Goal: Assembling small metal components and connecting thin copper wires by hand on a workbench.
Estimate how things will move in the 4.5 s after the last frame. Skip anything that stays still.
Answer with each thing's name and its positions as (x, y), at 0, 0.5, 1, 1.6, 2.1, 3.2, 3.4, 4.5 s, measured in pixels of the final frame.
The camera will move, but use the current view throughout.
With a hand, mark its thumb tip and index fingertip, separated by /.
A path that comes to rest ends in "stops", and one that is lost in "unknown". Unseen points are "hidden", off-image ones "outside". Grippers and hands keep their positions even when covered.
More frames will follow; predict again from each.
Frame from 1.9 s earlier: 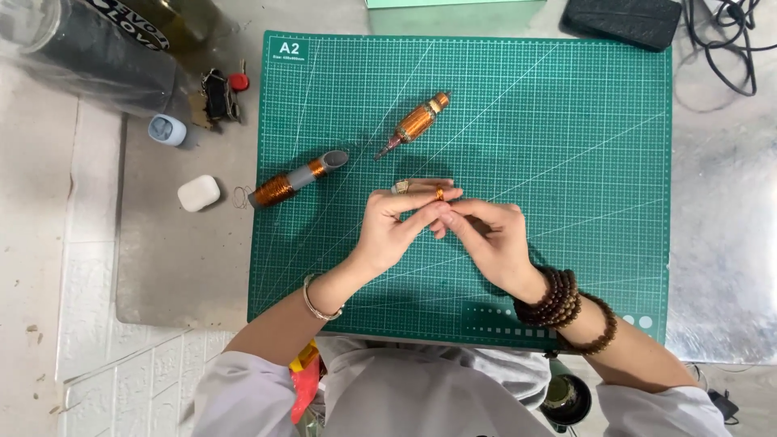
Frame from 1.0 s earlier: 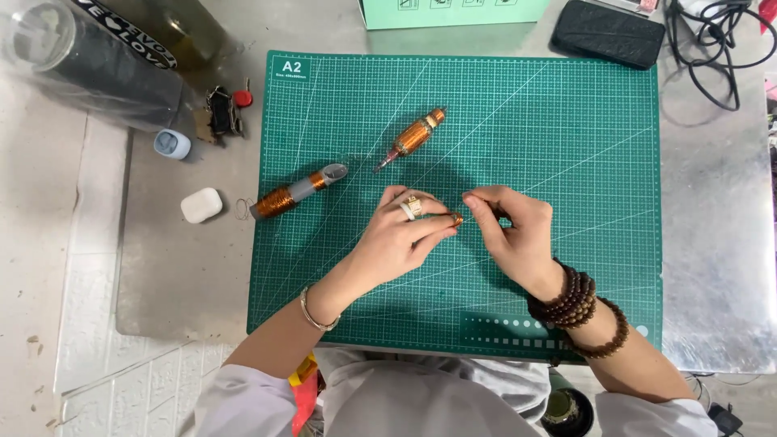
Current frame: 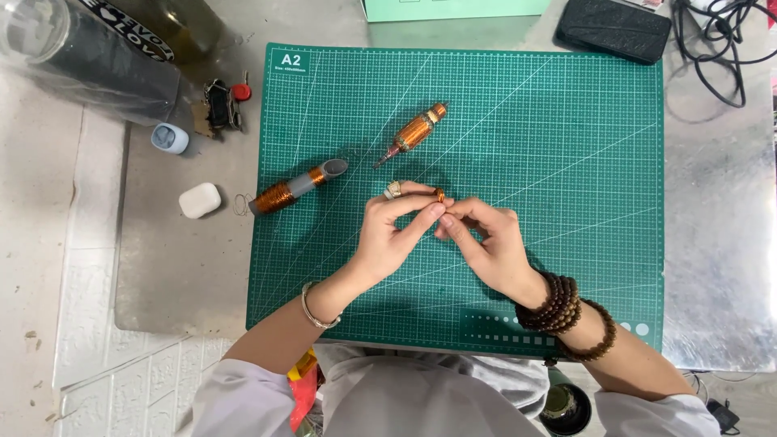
small copper wire coil: (439, 194) (441, 200) (442, 213) (450, 253) (447, 273) (445, 262) (448, 213) (441, 208)
left hand: (442, 207)/(450, 204) (443, 213)/(451, 208) (447, 224)/(444, 222) (446, 255)/(447, 259) (448, 273)/(442, 283) (446, 262)/(446, 271) (447, 222)/(450, 231) (437, 214)/(451, 222)
right hand: (441, 216)/(433, 221) (443, 216)/(433, 220) (462, 219)/(446, 216) (457, 260)/(438, 257) (445, 281)/(446, 279) (453, 261)/(446, 264) (469, 197)/(455, 185) (433, 250)/(429, 257)

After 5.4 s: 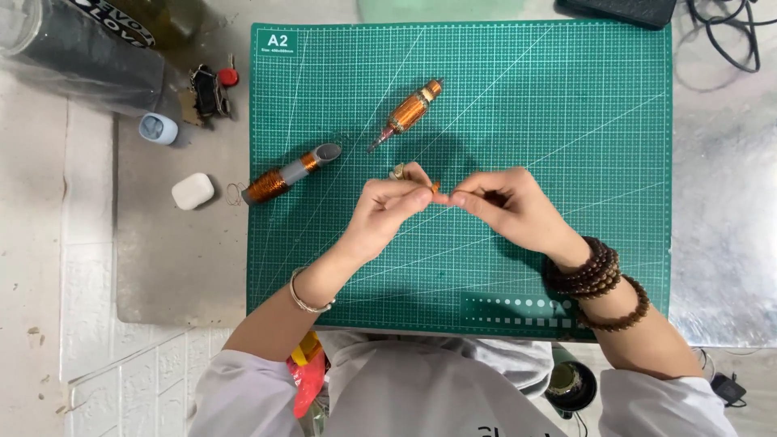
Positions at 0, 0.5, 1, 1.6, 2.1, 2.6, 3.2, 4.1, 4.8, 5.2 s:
small copper wire coil: (435, 188) (435, 185) (455, 199) (453, 193) (441, 184) (438, 178) (440, 187) (448, 216) (444, 225) (442, 231)
left hand: (429, 194)/(442, 205) (430, 195)/(449, 186) (450, 206)/(456, 211) (450, 203)/(457, 201) (443, 194)/(445, 186) (436, 190)/(438, 184) (443, 204)/(453, 193) (451, 220)/(444, 240) (445, 220)/(433, 237) (436, 231)/(437, 247)
right hand: (452, 199)/(449, 216) (431, 222)/(424, 236) (472, 175)/(466, 194) (466, 185)/(458, 195) (470, 179)/(458, 196) (458, 192)/(446, 205) (430, 212)/(414, 223) (452, 226)/(447, 226) (446, 231)/(442, 235) (445, 233)/(449, 242)

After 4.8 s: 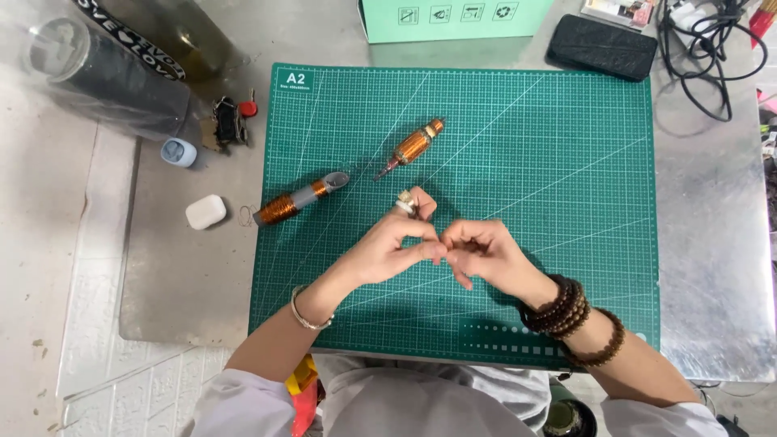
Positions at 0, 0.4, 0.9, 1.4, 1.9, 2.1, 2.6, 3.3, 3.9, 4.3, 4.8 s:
small copper wire coil: (445, 251) (442, 256) (438, 256) (449, 267) (453, 269) (452, 270) (439, 260) (448, 270) (450, 262) (450, 261) (451, 253)
left hand: (445, 247)/(433, 263) (437, 256)/(437, 272) (435, 257)/(433, 265) (443, 267)/(442, 280) (444, 269)/(447, 281) (443, 270)/(446, 282) (434, 256)/(439, 272) (438, 269)/(443, 284) (437, 271)/(445, 276) (439, 273)/(448, 275) (443, 256)/(449, 266)
right hand: (446, 257)/(442, 261) (445, 259)/(448, 267) (443, 262)/(434, 261) (453, 262)/(449, 275) (458, 260)/(452, 277) (456, 263)/(448, 279) (449, 265)/(436, 270) (457, 265)/(446, 280) (459, 258)/(447, 274) (460, 256)/(448, 274) (458, 248)/(444, 262)

